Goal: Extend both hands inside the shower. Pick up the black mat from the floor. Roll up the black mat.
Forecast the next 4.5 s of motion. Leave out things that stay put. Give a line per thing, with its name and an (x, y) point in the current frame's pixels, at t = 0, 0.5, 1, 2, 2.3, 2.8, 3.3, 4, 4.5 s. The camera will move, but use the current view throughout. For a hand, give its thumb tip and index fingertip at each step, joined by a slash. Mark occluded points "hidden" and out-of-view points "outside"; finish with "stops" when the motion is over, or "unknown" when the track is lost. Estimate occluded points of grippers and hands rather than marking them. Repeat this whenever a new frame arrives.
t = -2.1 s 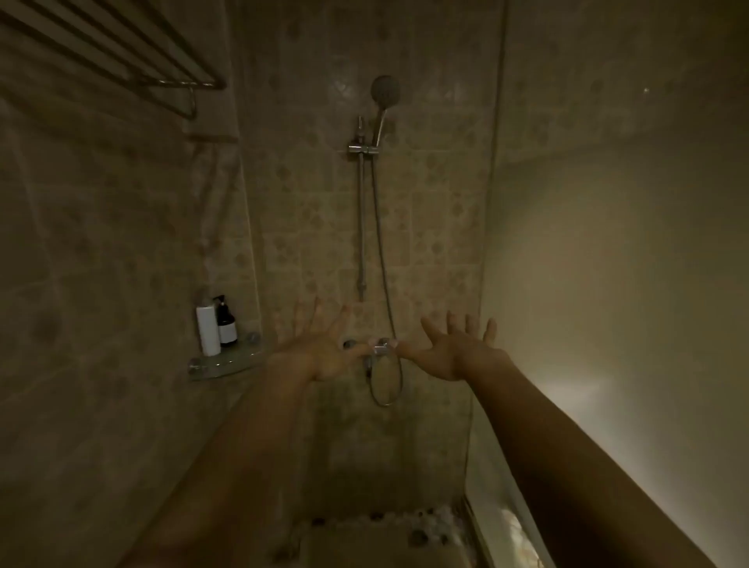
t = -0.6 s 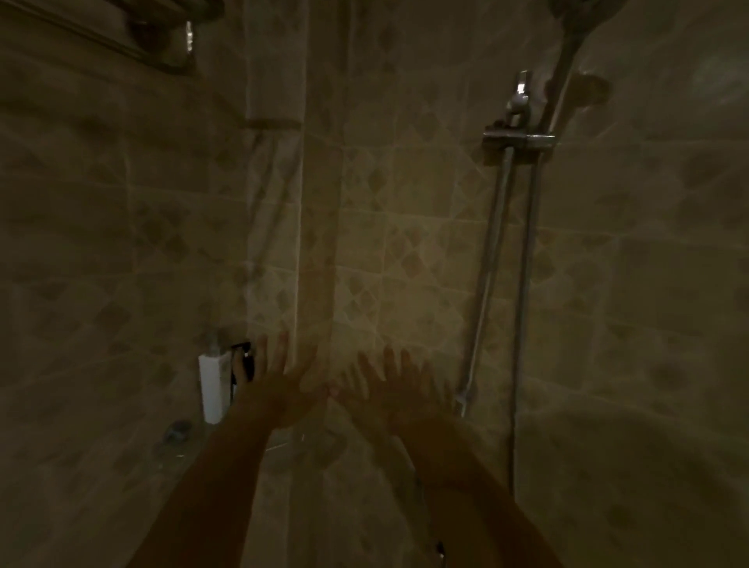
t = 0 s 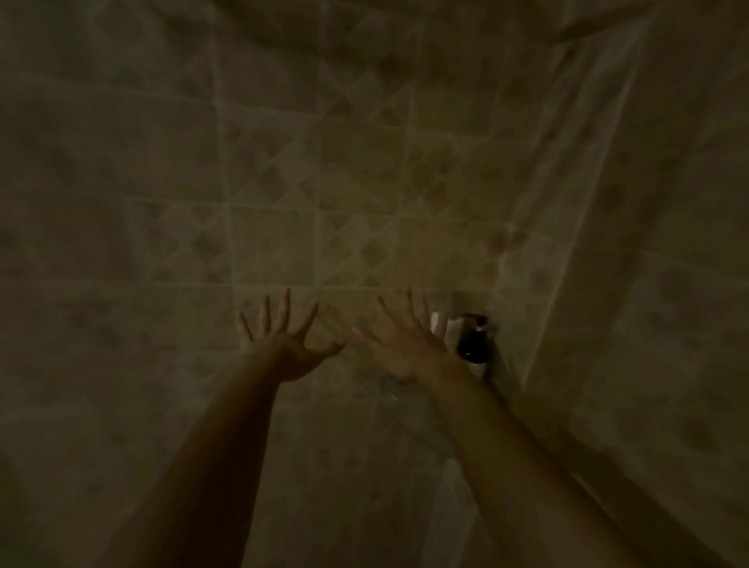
left hand: (338, 341)/(308, 299) (53, 496)/outside outside outside outside outside outside outside outside
right hand: (353, 330)/(372, 300) (70, 456)/(88, 392) outside outside outside outside outside outside outside

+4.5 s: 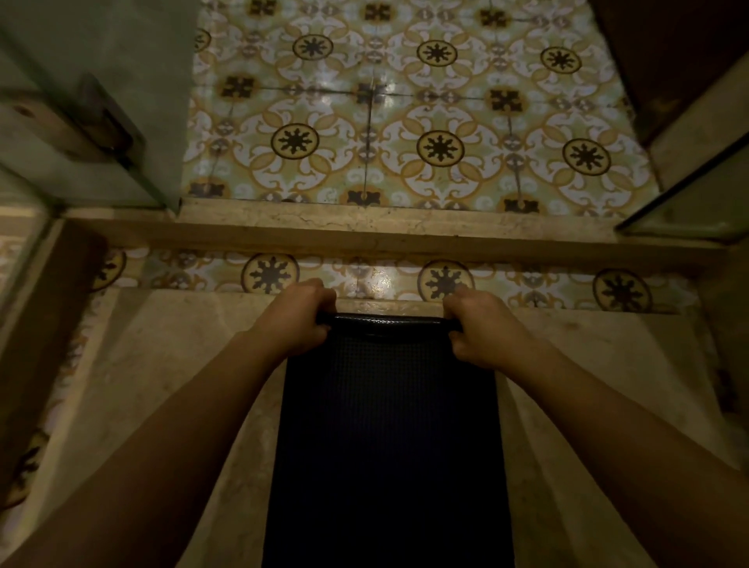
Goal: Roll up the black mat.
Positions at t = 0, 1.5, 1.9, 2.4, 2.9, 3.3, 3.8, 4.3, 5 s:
black mat: (390, 445) (390, 462) (388, 467) (389, 471) (389, 478) (389, 487) (388, 491) (388, 502) (389, 512)
left hand: (327, 326)/(331, 316) (324, 355)/(337, 334) (329, 358)/(340, 337) (327, 361)/(336, 343) (321, 352)/(328, 347) (318, 362)/(327, 357) (319, 363)/(330, 352) (329, 370)/(337, 355) (322, 380)/(326, 376)
right hand: (453, 333)/(451, 322) (463, 364)/(451, 349) (460, 365)/(446, 349) (456, 375)/(443, 350) (458, 376)/(442, 352) (457, 374)/(446, 358) (463, 376)/(446, 358) (463, 385)/(448, 364) (466, 394)/(454, 371)

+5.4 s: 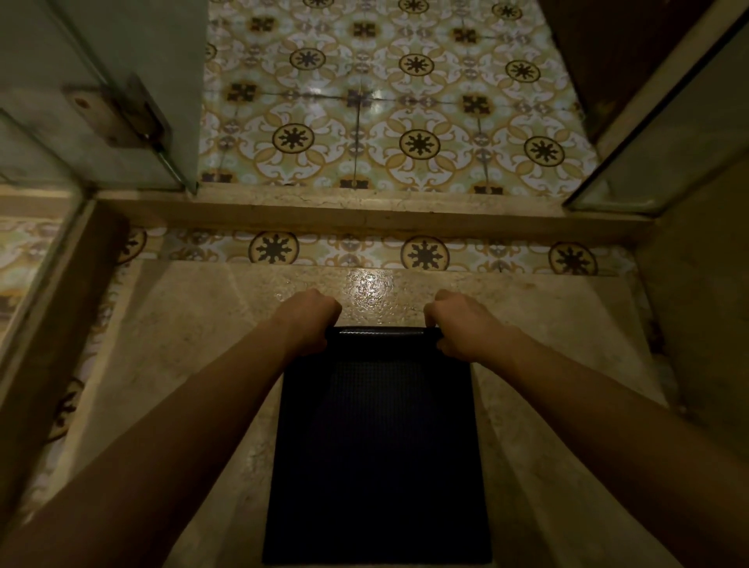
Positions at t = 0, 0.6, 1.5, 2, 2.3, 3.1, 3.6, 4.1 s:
black mat: (378, 443) (379, 447) (378, 451) (378, 454) (377, 458) (384, 408) (384, 411) (384, 414)
left hand: (320, 333)/(326, 327) (316, 345)/(323, 340) (320, 347)/(325, 344) (315, 368)/(325, 353) (318, 375)/(326, 357) (325, 338)/(331, 321) (327, 343)/(331, 330) (324, 356)/(336, 334)
right hand: (443, 338)/(432, 323) (441, 352)/(436, 338) (438, 365)/(427, 345) (442, 370)/(429, 356) (439, 381)/(432, 358) (441, 343)/(432, 319) (446, 341)/(436, 322) (446, 352)/(436, 334)

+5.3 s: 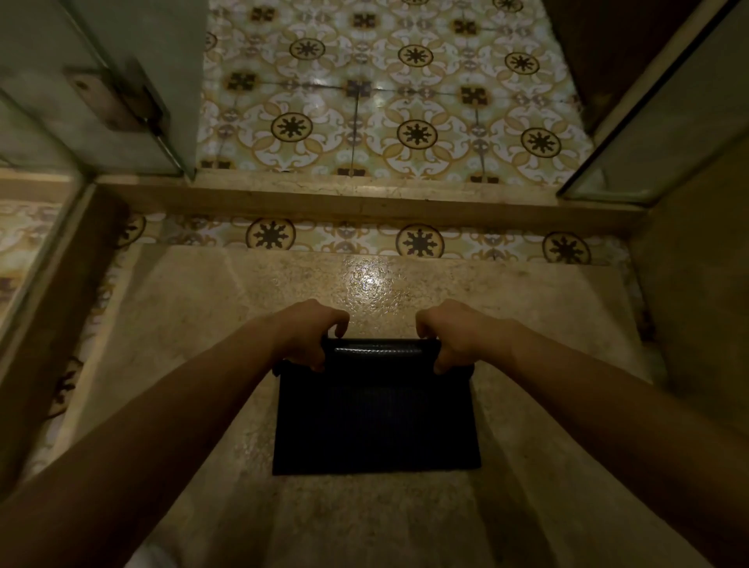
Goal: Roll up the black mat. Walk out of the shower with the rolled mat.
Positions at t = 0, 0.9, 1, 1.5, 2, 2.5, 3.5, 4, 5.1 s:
black mat: (377, 404) (375, 400) (372, 387) (371, 370) (370, 375) (369, 382) (369, 416) (379, 423) hidden
left hand: (320, 369)/(340, 336) (321, 363)/(328, 339) (321, 346)/(329, 326) (315, 346)/(320, 318) (309, 347)/(325, 327) (304, 366)/(327, 340) (310, 423)/(318, 384) (252, 438)/(291, 360) unknown
right hand: (435, 370)/(422, 335) (435, 368)/(421, 338) (434, 361)/(421, 330) (434, 362)/(425, 322) (442, 363)/(427, 332) (439, 382)/(426, 350) (432, 456)/(428, 399) (500, 506)/(498, 423) unknown

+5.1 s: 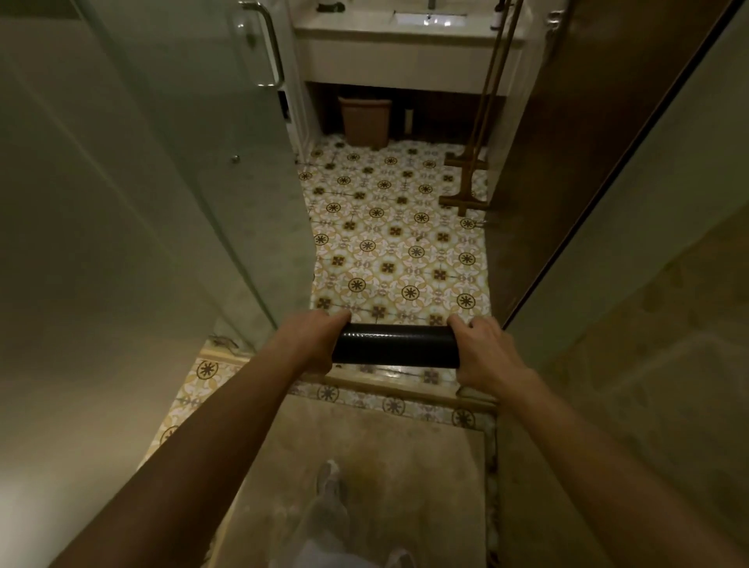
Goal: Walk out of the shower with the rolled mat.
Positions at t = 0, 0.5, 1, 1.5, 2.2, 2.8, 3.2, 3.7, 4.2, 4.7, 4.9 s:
black mat: (396, 345) (388, 240) (379, 183) (396, 135) (386, 93) (352, 63) (330, 54) (301, 48) (252, 44) (222, 28) (216, 24)
left hand: (329, 360)/(344, 326) (334, 249)/(348, 221) (332, 188)/(340, 170) (356, 145)/(361, 130) (354, 102)/(356, 91) (325, 73)/(326, 64) (309, 65)/(307, 56) (288, 62)/(281, 54) (238, 56)/(233, 49) (204, 37)/(201, 29) (200, 33)/(196, 26)
right hand: (455, 371)/(450, 328) (435, 261)/(435, 228) (422, 202)/(419, 174) (430, 150)/(427, 126) (416, 99)/(412, 84) (379, 69)/(374, 56) (356, 55)/(349, 47) (322, 43)/(312, 37) (274, 41)/(265, 35) (243, 30)/(236, 23) (237, 25)/(231, 18)

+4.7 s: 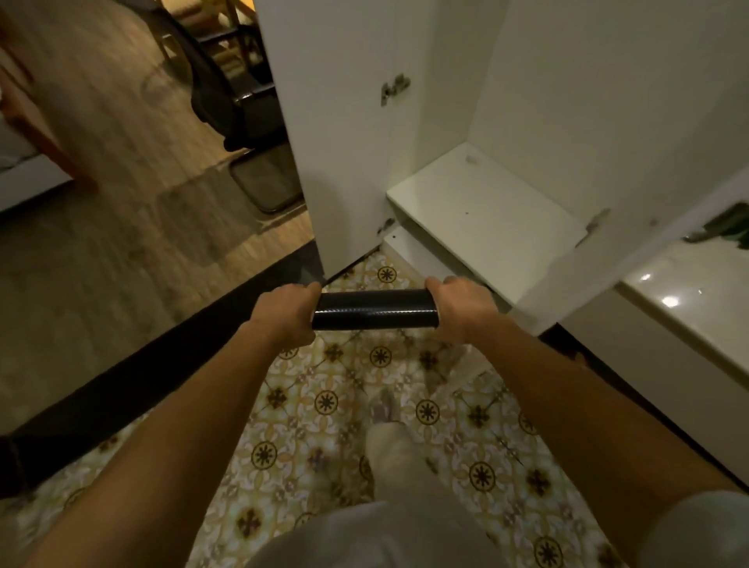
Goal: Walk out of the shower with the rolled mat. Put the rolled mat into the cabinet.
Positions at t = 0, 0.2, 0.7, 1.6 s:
black mat: (376, 309) (382, 257) (406, 170) (485, 114)
left hand: (311, 330)/(317, 300) (325, 275)/(329, 249) (358, 183)/(365, 162) (461, 87)/(457, 98)
right hand: (433, 330)/(427, 295) (434, 275)/(431, 245) (460, 197)/(455, 170) (521, 124)/(521, 137)

